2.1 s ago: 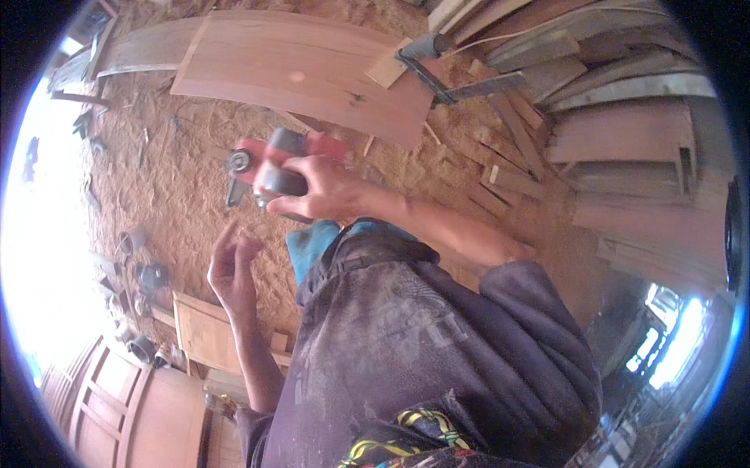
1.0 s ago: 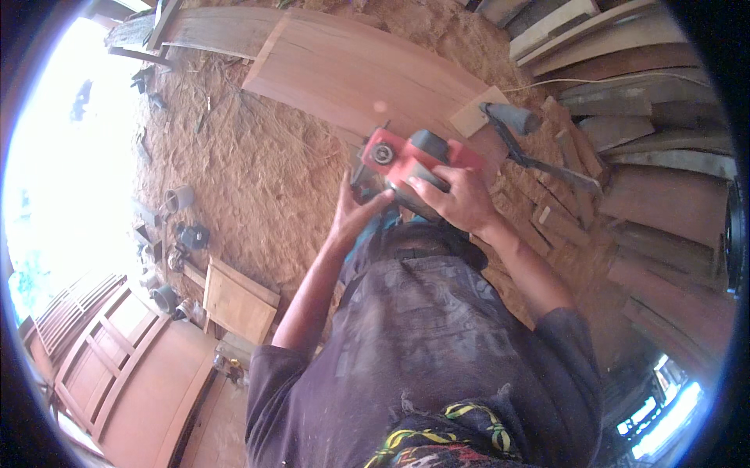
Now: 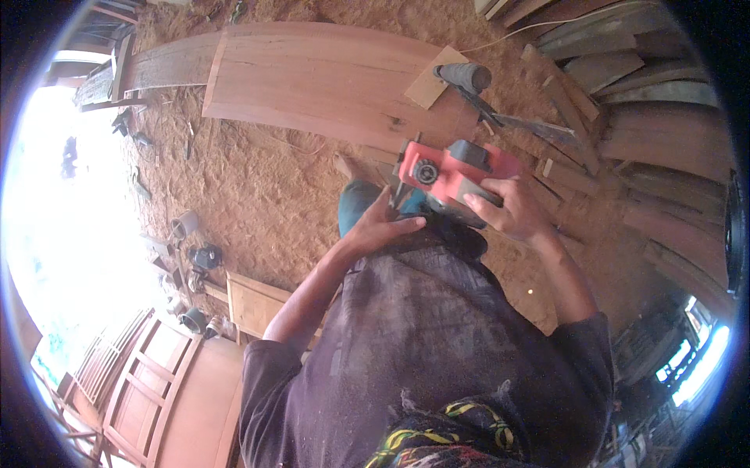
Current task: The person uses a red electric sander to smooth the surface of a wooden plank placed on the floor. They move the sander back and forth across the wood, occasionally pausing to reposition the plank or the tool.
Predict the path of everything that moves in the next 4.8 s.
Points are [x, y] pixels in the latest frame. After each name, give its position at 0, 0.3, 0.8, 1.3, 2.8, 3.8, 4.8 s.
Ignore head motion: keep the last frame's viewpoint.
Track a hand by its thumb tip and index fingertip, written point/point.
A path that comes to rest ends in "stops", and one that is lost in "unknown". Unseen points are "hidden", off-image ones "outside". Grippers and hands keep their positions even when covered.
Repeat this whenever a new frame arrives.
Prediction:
red electric planer-style sander: [455, 178] [393, 152] [226, 117] [358, 136] [464, 179] [222, 112] [416, 157]
left hand: [423, 222]/[401, 190] [378, 191]/[337, 169] [220, 145]/[210, 137] [351, 191]/[316, 147] [433, 220]/[425, 182] [209, 147]/[215, 134] [398, 190]/[358, 162]
right hand: [469, 198]/[483, 203] [391, 173]/[413, 178] [194, 136]/[207, 125] [358, 155]/[370, 150] [473, 210]/[487, 209] [181, 140]/[195, 125] [419, 186]/[440, 186]

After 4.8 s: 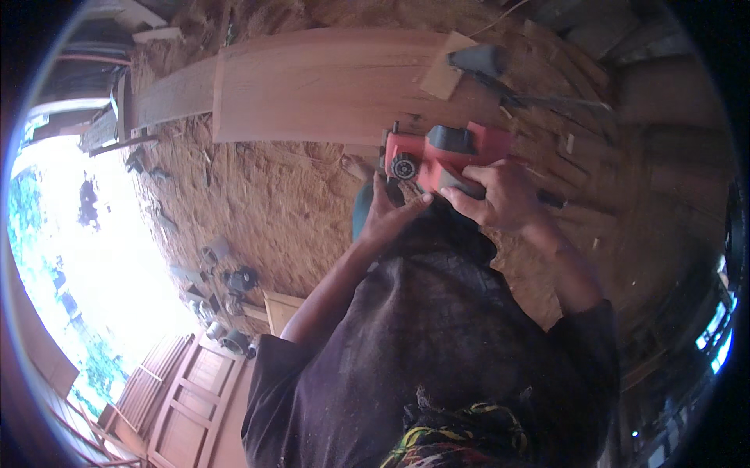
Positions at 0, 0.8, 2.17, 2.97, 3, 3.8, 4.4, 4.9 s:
red electric planer-style sander: [443, 161] [241, 135] [334, 142] [376, 148] [396, 152] [375, 146] [227, 131] [407, 154]
left hand: [429, 198]/[384, 173] [223, 171]/[227, 159] [329, 176]/[308, 152] [349, 191]/[339, 158] [375, 198]/[361, 161] [367, 179]/[330, 160] [215, 170]/[217, 158] [395, 196]/[368, 157]
right hand: [451, 192]/[472, 188] [197, 163]/[205, 144] [322, 165]/[349, 162] [358, 182]/[376, 172] [391, 187]/[406, 176] [367, 172]/[397, 172] [184, 166]/[203, 160] [407, 191]/[422, 179]

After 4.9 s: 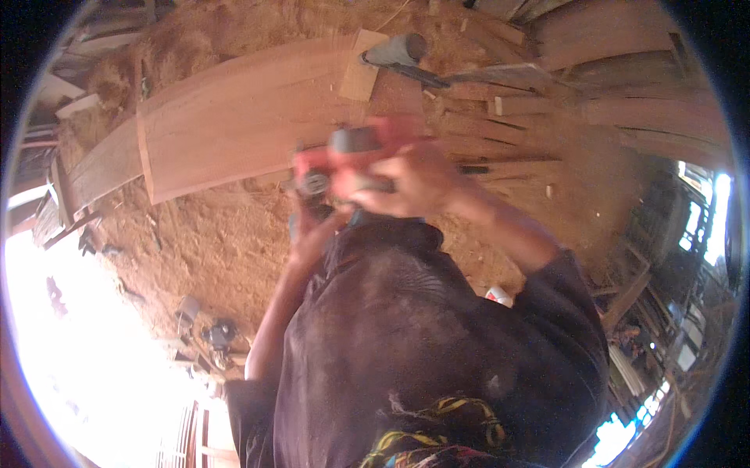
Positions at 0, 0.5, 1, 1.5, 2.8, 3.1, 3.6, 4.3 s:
red electric planer-style sander: [352, 164] [429, 159] [271, 175] [168, 191] [334, 162] [263, 172] [162, 188] [309, 200]
left hand: [350, 207]/[314, 177] [422, 203]/[352, 183] [271, 207]/[248, 192] [166, 233]/[164, 217] [332, 203]/[289, 183] [264, 213]/[239, 189] [164, 232]/[157, 209] [299, 244]/[280, 222]
right hand: [364, 198]/[373, 183] [453, 184]/[472, 178] [262, 208]/[289, 193] [140, 241]/[153, 221] [338, 190]/[362, 181] [256, 204]/[282, 189] [134, 237]/[147, 216] [305, 273]/[328, 230]

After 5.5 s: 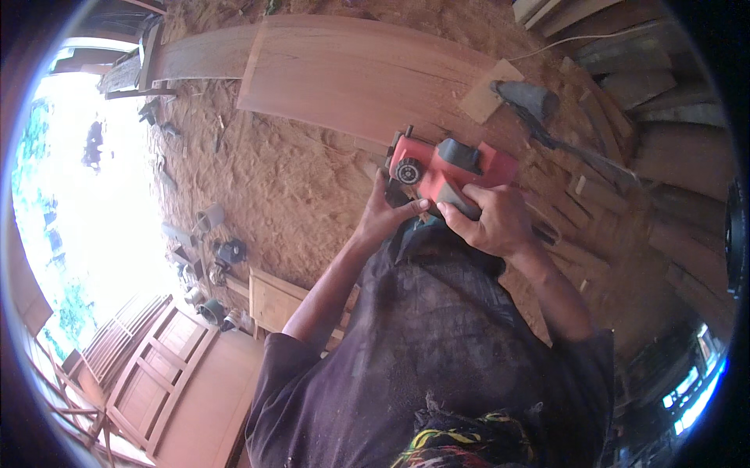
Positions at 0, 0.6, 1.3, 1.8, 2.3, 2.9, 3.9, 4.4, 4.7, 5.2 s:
red electric planer-style sander: [448, 175] [346, 134] [258, 111] [451, 187] [489, 193] [427, 164] [277, 114] [261, 138] [356, 181] [492, 238]
left hand: [430, 201]/[403, 165] [329, 166]/[315, 135] [230, 142]/[238, 132] [420, 222]/[396, 172] [475, 224]/[416, 181] [413, 199]/[372, 163] [270, 147]/[265, 121] [230, 172]/[233, 154] [302, 208]/[307, 192] [543, 80]/[520, 61]
right hand: [446, 206]/[466, 207] [323, 159]/[352, 158] [208, 144]/[234, 132] [436, 227]/[453, 208] [497, 228]/[515, 231] [424, 193]/[443, 196] [248, 139]/[273, 133] [209, 172]/[235, 148] [313, 233]/[350, 207] [463, 293]/[485, 262]

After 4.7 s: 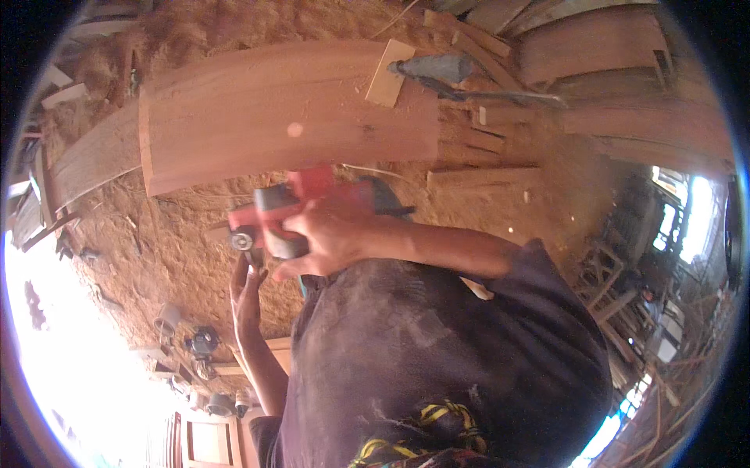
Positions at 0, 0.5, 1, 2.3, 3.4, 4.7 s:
red electric planer-style sander: [291, 214] [437, 201] [443, 218] [418, 163] [279, 173] [371, 181]
left hand: [252, 265]/[247, 247] [427, 46]/[400, 37] [420, 83]/[401, 80] [410, 192]/[348, 192] [271, 205]/[238, 195] [361, 228]/[315, 195]
right hand: [284, 281]/[301, 240] [438, 259]/[439, 224] [447, 262]/[450, 233] [439, 193]/[446, 182] [277, 208]/[299, 191] [382, 226]/[393, 203]

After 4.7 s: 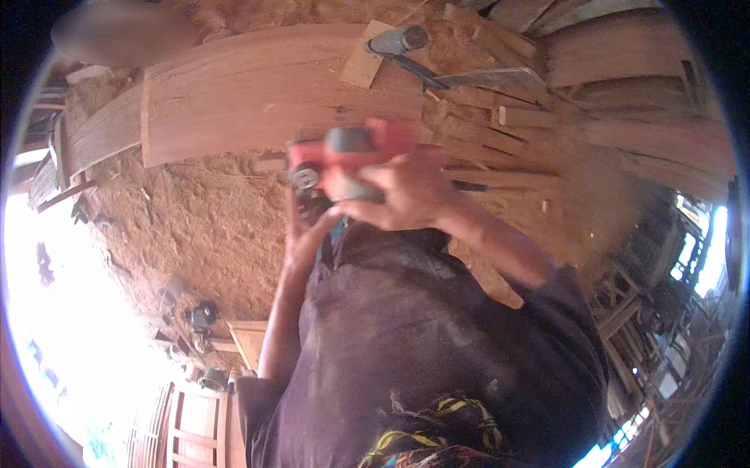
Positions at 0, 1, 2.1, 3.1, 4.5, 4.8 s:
red electric planer-style sander: [349, 164] [386, 150] [229, 150] [213, 211] [356, 213] [392, 179]
left hand: [339, 212]/[301, 176] [378, 186]/[327, 165] [230, 188]/[210, 164] [280, 296]/[285, 294] [346, 282]/[343, 277] [370, 219]/[342, 212]
right hand: [344, 209]/[365, 187] [397, 180]/[425, 175] [212, 180]/[242, 166] [225, 244]/[230, 216] [366, 244]/[370, 221] [406, 216]/[408, 192]

